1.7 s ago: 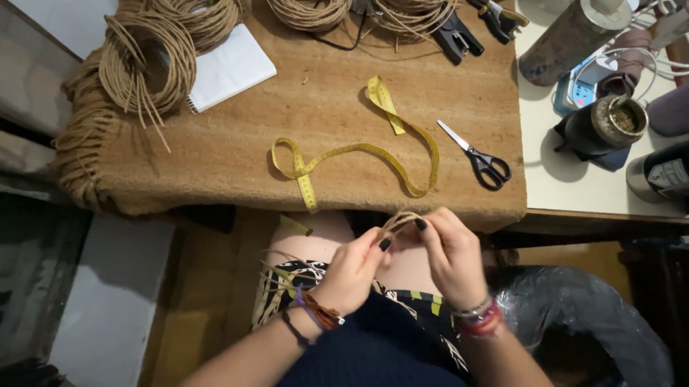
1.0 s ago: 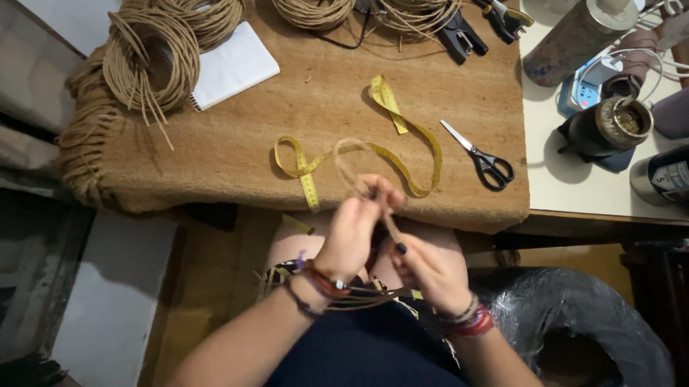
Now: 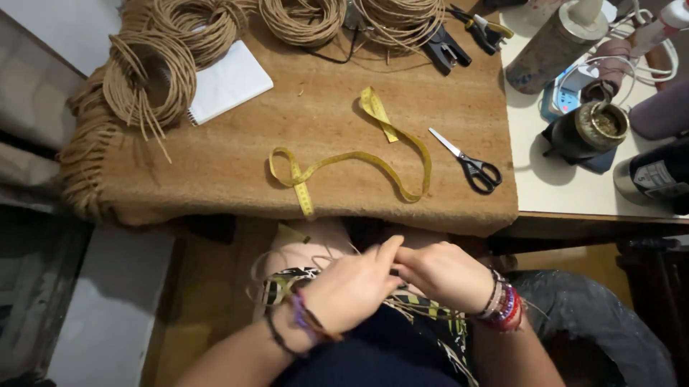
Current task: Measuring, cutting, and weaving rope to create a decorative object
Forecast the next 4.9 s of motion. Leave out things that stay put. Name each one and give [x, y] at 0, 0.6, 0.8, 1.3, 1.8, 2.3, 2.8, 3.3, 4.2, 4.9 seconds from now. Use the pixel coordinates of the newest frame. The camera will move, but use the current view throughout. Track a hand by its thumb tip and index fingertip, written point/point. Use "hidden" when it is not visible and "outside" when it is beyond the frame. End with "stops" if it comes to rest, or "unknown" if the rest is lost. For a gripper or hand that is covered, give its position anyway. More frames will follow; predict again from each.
tan rope strands: [396, 269] [396, 259] [382, 234] [387, 248] [410, 201] [381, 187] [366, 245] [362, 241] [337, 256] [323, 237]
black-handled scissors: [467, 162] [467, 162] [467, 162] [467, 162] [469, 156] [470, 168] [388, 243] [381, 243] [422, 161] [422, 161]
yellow measuring tape: [360, 156] [360, 156] [360, 156] [360, 156] [360, 156] [360, 156] [360, 156] [360, 156] [360, 156] [351, 145]
left hand: [395, 278]/[394, 238] [392, 272]/[385, 246] [324, 245]/[315, 246] [354, 258]/[339, 262] [394, 213]/[391, 213] [368, 196]/[365, 212] [352, 250]/[347, 268] [349, 242]/[378, 233] [329, 259]/[354, 253] [316, 244]/[339, 233]
right hand: [395, 274]/[404, 268] [403, 268]/[411, 264] [442, 254]/[452, 255] [421, 256]/[431, 258] [478, 190]/[478, 172] [472, 198]/[469, 175] [396, 278]/[378, 258] [388, 269]/[384, 272] [332, 247]/[319, 238] [356, 153]/[356, 123]

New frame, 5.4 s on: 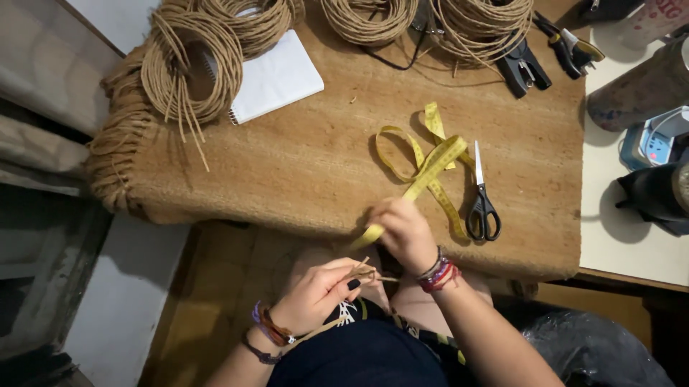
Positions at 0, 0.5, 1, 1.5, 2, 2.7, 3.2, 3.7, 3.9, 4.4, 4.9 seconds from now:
tan rope strands: [364, 273] [367, 251] [361, 252] [340, 285] [320, 265] [344, 293] [405, 300] [428, 282] [420, 307] [429, 288] [442, 291]
yellow measuring tape: [424, 174] [414, 141] [412, 147] stops
left hand: [356, 277]/[369, 282] [358, 256]/[379, 257] [348, 261]/[363, 254] [324, 299]/[335, 288] [293, 278]/[310, 254] [328, 289]/[357, 295] [384, 308]/[395, 268] [328, 269]/[331, 272] [374, 331]/[383, 268] [330, 281]/[325, 282] [365, 291]/[364, 290]
right hand: [373, 221]/[370, 224] [419, 145]/[445, 96] [409, 252]/[396, 261] [348, 280]/[339, 279] [341, 271]/[320, 264] [361, 301]/[346, 286] [428, 304]/[424, 304] [525, 318]/[515, 314] [488, 330]/[482, 331] [533, 327]/[524, 322] [520, 320]/[511, 313]

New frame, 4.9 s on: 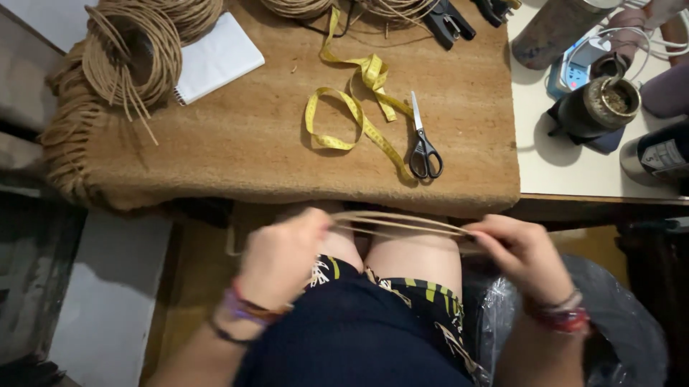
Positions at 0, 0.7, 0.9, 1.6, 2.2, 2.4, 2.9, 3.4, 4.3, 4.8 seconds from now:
tan rope strands: [396, 221] [399, 223] [399, 247] [396, 240] [389, 232] [395, 256] [394, 249] [367, 225] [368, 221] [364, 202]
left hand: [324, 229]/[324, 230] [314, 227]/[314, 227] [356, 262]/[358, 210] [324, 250]/[325, 220] [307, 238]/[302, 230] [401, 286]/[403, 241] [389, 265]/[387, 218] [322, 216]/[325, 216] [337, 216]/[338, 217] [316, 212]/[318, 213]
right hand: [470, 237]/[462, 233] [485, 244]/[479, 243] [456, 254]/[452, 253] [471, 249]/[468, 249] [476, 256]/[473, 255] [408, 263]/[404, 256] [404, 246]/[399, 248] [412, 242]/[403, 239] [391, 228]/[387, 226] [424, 249]/[416, 227]

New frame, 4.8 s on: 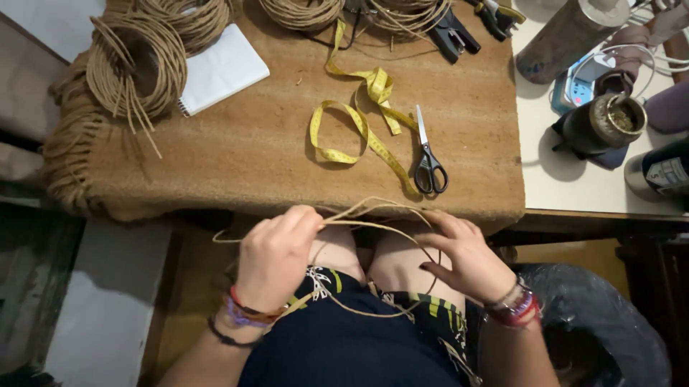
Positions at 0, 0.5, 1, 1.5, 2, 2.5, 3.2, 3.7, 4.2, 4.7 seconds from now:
tan rope strands: [366, 215] [375, 249] [389, 258] [378, 233] [382, 232] [366, 235] [377, 248] [354, 234] [363, 250] [366, 233]
left hand: [318, 226]/[320, 227] [343, 247]/[347, 250] [374, 273]/[365, 227] [292, 240]/[292, 218] [323, 248]/[320, 253] [297, 240]/[305, 242] [342, 259]/[344, 266] [306, 248]/[314, 243] [340, 257]/[335, 256] [270, 233]/[276, 234]
right hand: [426, 262]/[418, 240] [394, 253]/[388, 246] [419, 262]/[414, 259] [459, 251]/[455, 248] [438, 230]/[436, 220] [428, 250]/[421, 244] [423, 235]/[433, 205] [419, 228]/[404, 222] [410, 250]/[398, 209] [449, 244]/[446, 242]

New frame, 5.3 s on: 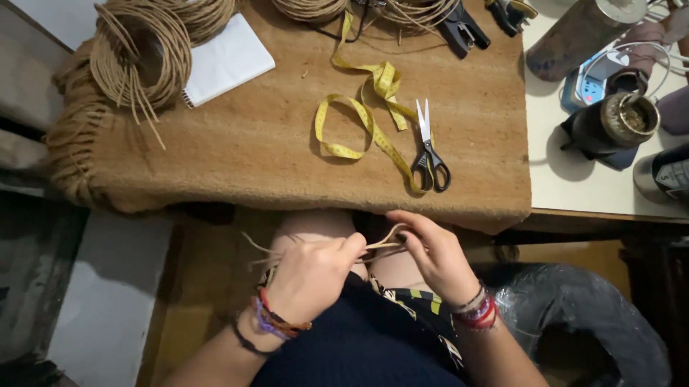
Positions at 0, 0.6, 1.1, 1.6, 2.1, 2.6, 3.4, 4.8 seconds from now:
tan rope strands: [381, 243] [366, 237] [397, 268] [386, 244] [378, 224] [396, 225] [383, 247] [381, 226]
left hand: [359, 258]/[349, 258] [291, 229]/[298, 230] [402, 289]/[400, 250] [312, 242]/[311, 224] [266, 220]/[269, 218] [324, 236]/[327, 239] [340, 253]/[332, 258] [300, 235]/[303, 228]
right hand: [401, 235]/[390, 219] [436, 252]/[420, 251] [407, 277]/[400, 270] [460, 257]/[457, 257] [494, 251]/[490, 250] [468, 241]/[464, 239] [425, 235]/[421, 251] [465, 246]/[462, 246]

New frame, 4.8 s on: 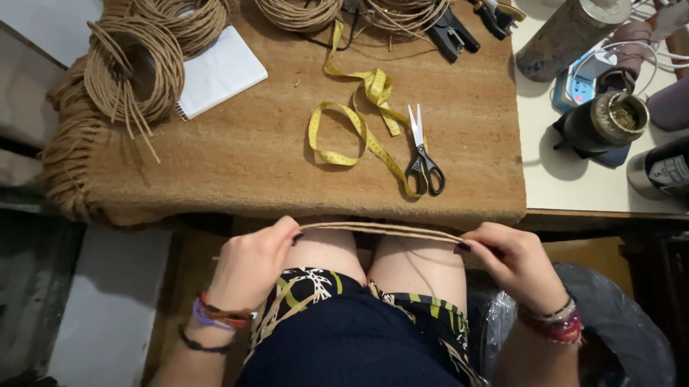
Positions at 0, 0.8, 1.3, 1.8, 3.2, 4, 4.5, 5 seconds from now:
tan rope strands: [379, 228] [395, 253] [385, 242] [370, 234] [365, 213] [366, 235] [374, 270] [347, 230]
black-handled scissors: [421, 154] [421, 154] [421, 154] [421, 154] [441, 130] [393, 235] [396, 257] [387, 186]
left hand: [298, 239]/[301, 233] [390, 269]/[389, 222] [365, 261]/[360, 208] [316, 254]/[315, 242] [349, 226]/[352, 229] [341, 247]/[343, 253] [361, 286]/[365, 306] [328, 244]/[337, 265]
right hand: [463, 245]/[460, 245] [407, 253]/[403, 249] [412, 245]/[411, 243] [425, 247]/[427, 247] [423, 157]/[447, 138] [399, 273]/[373, 249] [413, 289]/[381, 286] [406, 210]/[396, 183]

